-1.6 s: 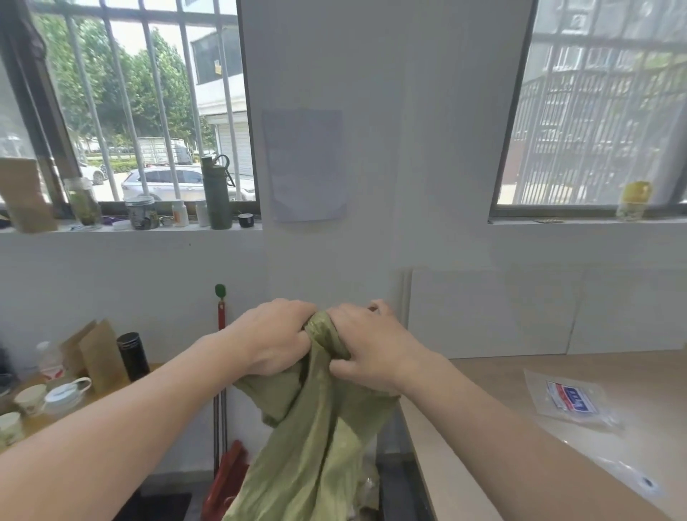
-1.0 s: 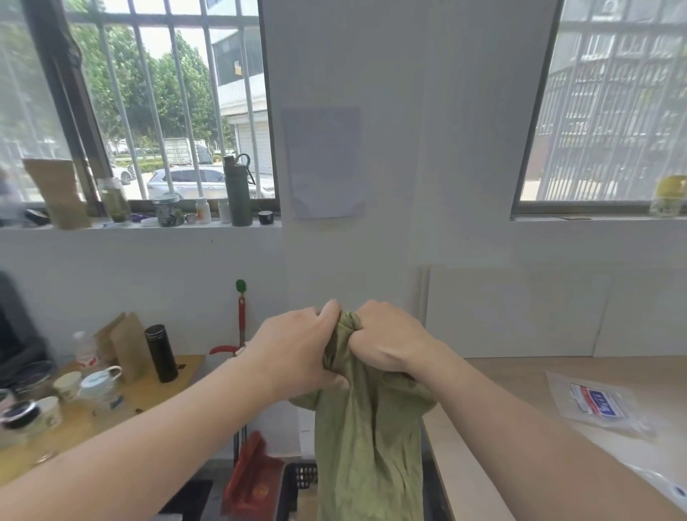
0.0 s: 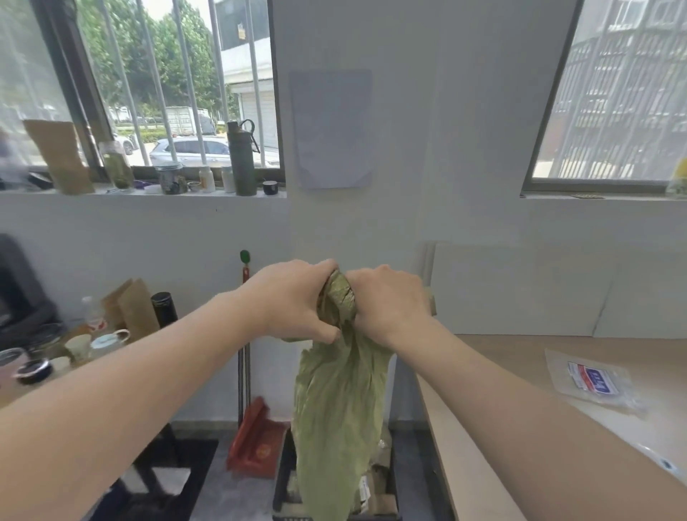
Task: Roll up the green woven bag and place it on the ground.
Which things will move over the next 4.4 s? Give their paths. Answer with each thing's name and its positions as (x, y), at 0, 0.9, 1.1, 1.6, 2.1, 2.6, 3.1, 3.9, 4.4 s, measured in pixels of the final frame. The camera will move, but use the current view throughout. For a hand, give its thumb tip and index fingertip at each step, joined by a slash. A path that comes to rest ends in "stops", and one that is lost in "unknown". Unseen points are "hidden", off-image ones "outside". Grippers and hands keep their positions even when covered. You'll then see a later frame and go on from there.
green woven bag: (339, 387) (325, 396) (343, 378) (350, 387) (319, 387) (374, 376) (285, 406) (344, 387) (279, 395)
left hand: (339, 333)/(332, 294) (317, 305)/(302, 302) (327, 310)/(311, 302) (319, 304)/(308, 281) (318, 299)/(302, 300) (355, 352)/(321, 300) (307, 316)/(295, 311) (332, 332)/(312, 291) (296, 311)/(289, 311)
right hand: (362, 304)/(355, 294) (373, 292)/(351, 279) (378, 287)/(359, 284) (359, 305)/(358, 302) (373, 293)/(354, 269) (375, 285)/(369, 296) (349, 300)/(340, 289) (354, 285)/(347, 292) (331, 319)/(326, 285)

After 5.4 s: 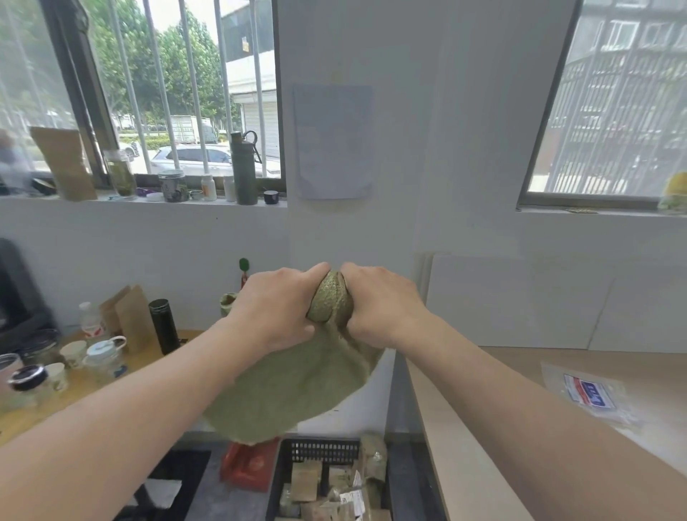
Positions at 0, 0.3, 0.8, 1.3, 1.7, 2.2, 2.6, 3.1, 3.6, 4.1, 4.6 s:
green woven bag: (306, 365) (303, 379) (333, 383) (320, 348) (354, 359) (330, 358) (338, 363) (350, 362) (342, 330) (324, 334) (357, 333)
left hand: (311, 319)/(320, 286) (314, 311)/(325, 290) (331, 338)/(331, 287) (343, 311)/(323, 299) (357, 319)/(340, 306) (349, 317)/(331, 293) (346, 320)/(321, 309) (350, 330)/(337, 290) (332, 303)/(330, 289) (344, 320)/(341, 320) (335, 312)/(339, 278)
right hand: (349, 314)/(348, 292) (333, 345)/(341, 276) (359, 313)/(359, 306) (340, 331)/(360, 283) (386, 289)/(373, 286) (376, 327)/(370, 317) (386, 319)/(375, 284) (388, 299)/(373, 293) (385, 295)/(371, 275) (405, 286)/(382, 267) (380, 303)/(372, 297)

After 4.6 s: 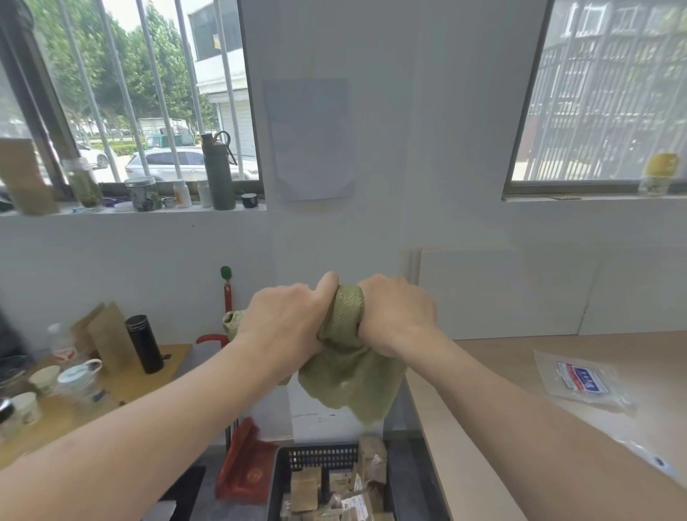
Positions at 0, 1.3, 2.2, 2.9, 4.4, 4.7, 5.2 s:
green woven bag: (346, 349) (344, 356) (331, 333) (322, 333) (301, 340) (274, 397) outside
left hand: (320, 328)/(323, 290) (316, 338)/(328, 283) (327, 338)/(310, 326) (303, 321)/(301, 305) (291, 351)/(282, 330) (258, 414)/(246, 381) outside/(192, 498)
right hand: (370, 315)/(361, 309) (363, 328)/(357, 324) (379, 311)/(368, 294) (343, 341)/(337, 312) (329, 352)/(326, 332) (306, 419)/(304, 390) outside

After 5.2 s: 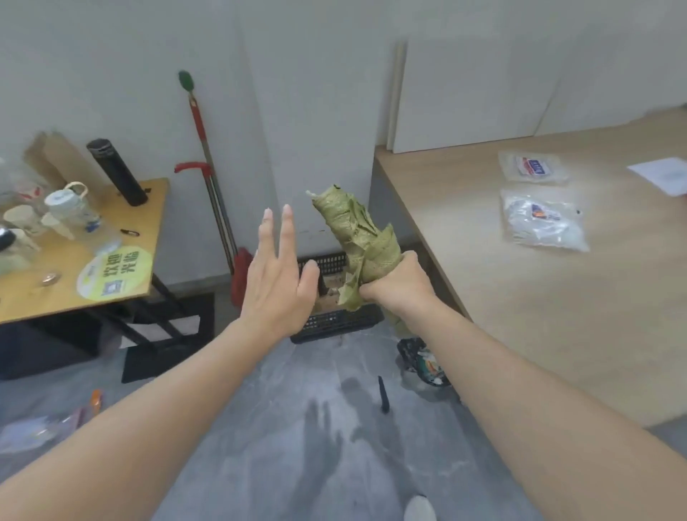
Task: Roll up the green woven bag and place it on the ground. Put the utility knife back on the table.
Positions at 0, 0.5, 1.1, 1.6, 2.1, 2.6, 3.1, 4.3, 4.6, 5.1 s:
green woven bag: (362, 247) (397, 314) (386, 377) (367, 402) (362, 408) (363, 415) stops
green and black utility knife: (383, 394) (383, 394) (383, 394) (383, 394) (383, 394) (383, 394) (384, 398) (385, 378) (385, 382) (383, 352)
left hand: (310, 260)/(286, 207) (343, 306)/(321, 284) (354, 377)/(342, 365) (350, 399)/(342, 390) (354, 405)/(347, 396) (356, 407)/(349, 398) (353, 406)/(347, 397) (349, 390)/(344, 381) (351, 384)/(345, 375) (350, 341)/(342, 330)
right hand: (357, 291)/(387, 269) (383, 337)/(408, 328) (382, 390)/(396, 380) (365, 413)/(376, 402) (359, 420)/(370, 411) (363, 417)/(373, 412) (386, 414)/(389, 408) (380, 390)/(388, 389) (381, 392)/(385, 391) (384, 365)/(382, 357)

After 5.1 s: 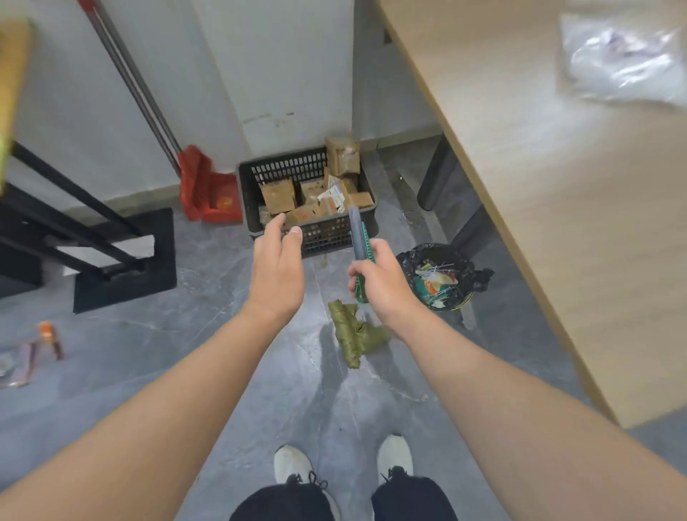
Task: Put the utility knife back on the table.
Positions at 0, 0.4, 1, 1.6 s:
green and black utility knife: (361, 249) (381, 92) outside (500, 53)
left hand: (291, 227)/(283, 212) outside/(258, 19) outside (436, 9)/(417, 17)
right hand: (357, 266)/(354, 255) (364, 121)/(391, 92) (485, 6)/outside (495, 64)/(500, 56)

